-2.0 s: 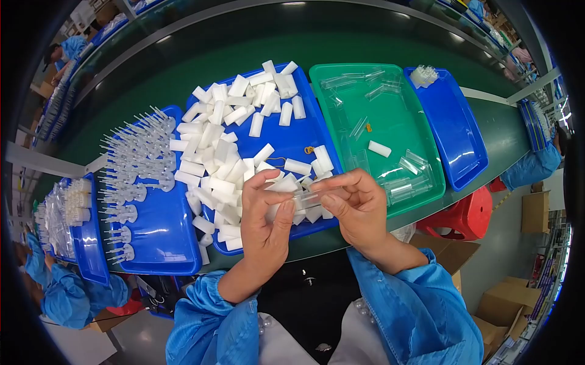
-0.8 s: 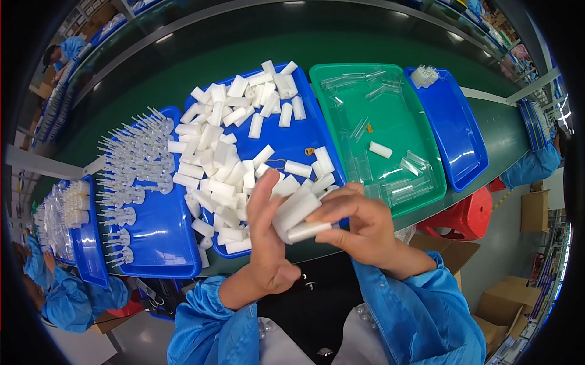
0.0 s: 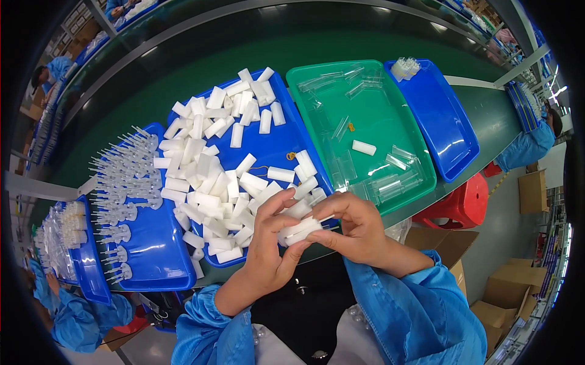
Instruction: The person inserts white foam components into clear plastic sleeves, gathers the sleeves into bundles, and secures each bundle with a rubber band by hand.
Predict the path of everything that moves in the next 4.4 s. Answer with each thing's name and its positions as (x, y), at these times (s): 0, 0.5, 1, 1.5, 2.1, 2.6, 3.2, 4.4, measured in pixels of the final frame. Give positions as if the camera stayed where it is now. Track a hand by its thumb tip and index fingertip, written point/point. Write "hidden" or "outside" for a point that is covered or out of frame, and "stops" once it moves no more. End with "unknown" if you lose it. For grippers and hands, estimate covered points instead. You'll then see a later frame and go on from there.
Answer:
bundle of white foam pieces on a pronged plastic holder: (297, 231) (296, 235) (283, 222) (275, 219) (279, 219) (268, 218) (268, 223) (274, 222)
clear plastic sleeve: (341, 128) (341, 128) (332, 125) (356, 146) (305, 192) (300, 197) (286, 213) (284, 231)
left hand: (310, 241)/(298, 222) (308, 246)/(296, 230) (291, 231)/(283, 219) (284, 225)/(278, 207) (289, 225)/(283, 210) (282, 220)/(274, 210) (276, 219)/(275, 214) (299, 264)/(242, 197)
right hand: (312, 240)/(317, 210) (314, 246)/(317, 228) (343, 135)/(333, 127) (339, 168)/(340, 149) (304, 193)/(295, 165) (306, 200)/(295, 178) (306, 212)/(297, 193) (290, 235)/(291, 218)

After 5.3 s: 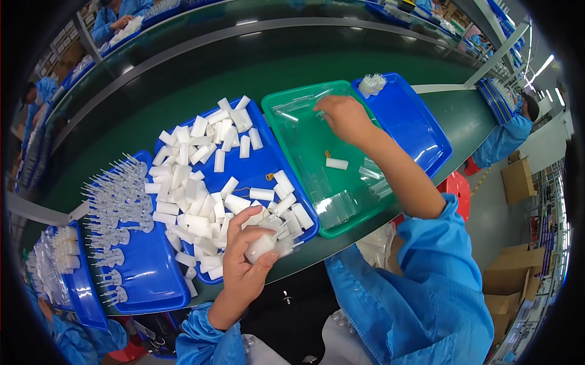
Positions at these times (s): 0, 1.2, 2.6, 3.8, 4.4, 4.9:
bundle of white foam pieces on a pronged plastic holder: (267, 245) (259, 235) (255, 233) (255, 234) (265, 245) (268, 241)
clear plastic sleeve: (323, 111) (272, 208) (267, 218) (261, 241) hidden hidden
left hand: (277, 253)/(270, 235) (271, 239)/(261, 227) (265, 236)/(258, 225) (263, 262)/(229, 218) (271, 258)/(259, 239) (274, 251)/(262, 235)
right hand: (324, 122)/(314, 116) (280, 215)/(271, 191) (281, 220)/(274, 203) (268, 246)/(265, 233) (283, 266)/(281, 256) (372, 167)/(370, 158)

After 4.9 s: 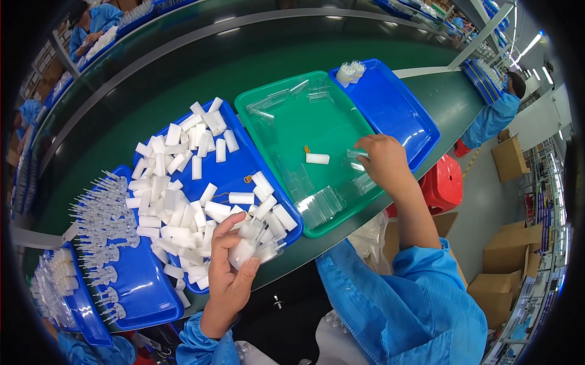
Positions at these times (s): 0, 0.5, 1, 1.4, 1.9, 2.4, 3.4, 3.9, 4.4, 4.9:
bundle of white foam pieces on a pronged plastic holder: (251, 247) (243, 240) (242, 239) (241, 238) (240, 237) (240, 236) (243, 239) (246, 237) (236, 239) (239, 243)
clear plastic sleeve: (356, 154) (324, 149) (264, 201) (262, 208) (259, 216) (258, 221) (251, 232) (260, 226) (255, 238) (246, 251)
left hand: (258, 257)/(246, 242) (251, 248)/(239, 233) (253, 245)/(244, 231) (253, 244)/(243, 228) (253, 243)/(242, 230) (250, 240)/(242, 230) (251, 241)/(249, 234) (254, 245)/(245, 233) (248, 256)/(215, 225) (254, 260)/(222, 235)
right hand: (358, 159)/(356, 150) (320, 155)/(312, 136) (262, 209)/(258, 187) (266, 213)/(258, 183) (266, 214)/(251, 196) (271, 219)/(257, 203) (270, 222)/(257, 206) (268, 225)/(257, 202) (264, 234)/(263, 218) (260, 253)/(257, 238)

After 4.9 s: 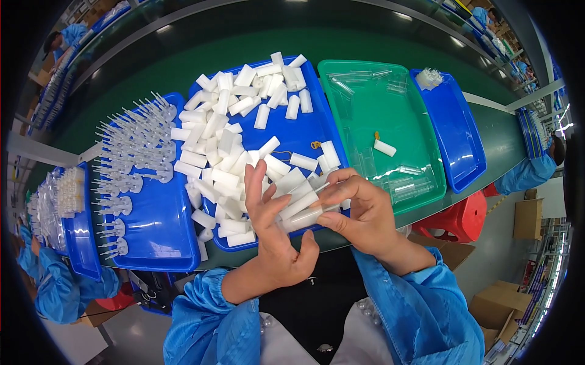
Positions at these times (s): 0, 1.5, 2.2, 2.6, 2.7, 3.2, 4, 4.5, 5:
bundle of white foam pieces on a pronged plastic holder: (298, 207) (307, 215) (298, 205) (294, 203) (295, 203) (297, 202) (304, 199) (306, 204) (311, 204)
clear plastic sleeve: (410, 171) (410, 168) (356, 175) (343, 177) (337, 180) (335, 188) (330, 191) (322, 208) (322, 215)
left hand: (302, 230)/(289, 194) (314, 227)/(305, 205) (307, 216)/(305, 195) (305, 215)/(301, 195) (305, 215)/(301, 195) (309, 208)/(303, 193) (310, 212)/(304, 195) (308, 226)/(298, 185) (312, 241)/(280, 184)
right hand: (317, 224)/(318, 207) (408, 169)/(407, 157) (343, 178)/(345, 152) (331, 192)/(333, 155) (328, 195)/(329, 157) (331, 197)/(327, 167) (336, 195)/(335, 175) (331, 205)/(334, 187) (323, 221)/(323, 200)

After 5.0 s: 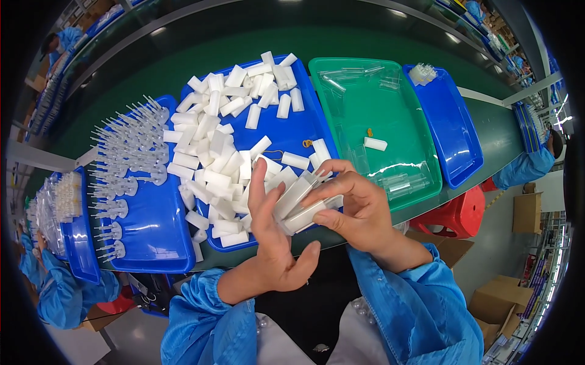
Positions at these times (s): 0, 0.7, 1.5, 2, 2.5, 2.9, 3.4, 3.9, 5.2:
bundle of white foam pieces on a pronged plastic holder: (302, 203) (309, 225) (246, 219) (255, 213) (298, 247) (270, 210) (303, 217) (303, 213) (307, 198)
thin yellow rubber band: (274, 152) (274, 152) (272, 148) (280, 200) (327, 230) (298, 239) (296, 225) (302, 227) (308, 195)
left hand: (304, 240)/(269, 184) (311, 233)/(312, 190) (279, 233)/(264, 209) (285, 218)/(267, 202) (318, 261)/(310, 194) (299, 229)/(246, 156) (319, 227)/(266, 164) (326, 229)/(277, 157) (288, 195)/(305, 168)
right hand: (314, 219)/(313, 198) (304, 242)/(293, 210) (280, 151)/(280, 147) (298, 207)/(289, 203) (411, 173)/(386, 191) (358, 298)/(339, 304) (306, 236)/(297, 204) (315, 240)/(305, 180) (311, 227)/(305, 177)

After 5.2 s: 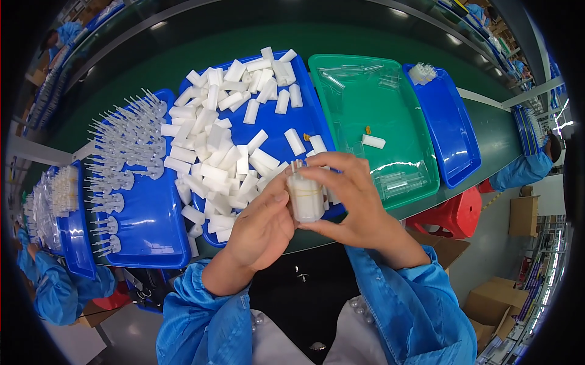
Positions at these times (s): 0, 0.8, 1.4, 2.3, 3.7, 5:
bundle of white foam pieces on a pronged plastic holder: (305, 194) (318, 186) (322, 193) (324, 193) (325, 192) (451, 83)
thin yellow rubber band: (306, 192) (318, 185) (322, 186) (324, 188) (325, 188) hidden
left hand: (286, 191)/(304, 164) (318, 216)/(313, 171) (304, 198)/(319, 173) (307, 198)/(322, 176) (300, 194)/(317, 175) (292, 234)/(291, 198)
right hand: (309, 224)/(305, 172) (316, 219)/(325, 164) (315, 221)/(326, 163) (312, 220)/(328, 167) (321, 223)/(336, 163) (450, 81)/(460, 80)

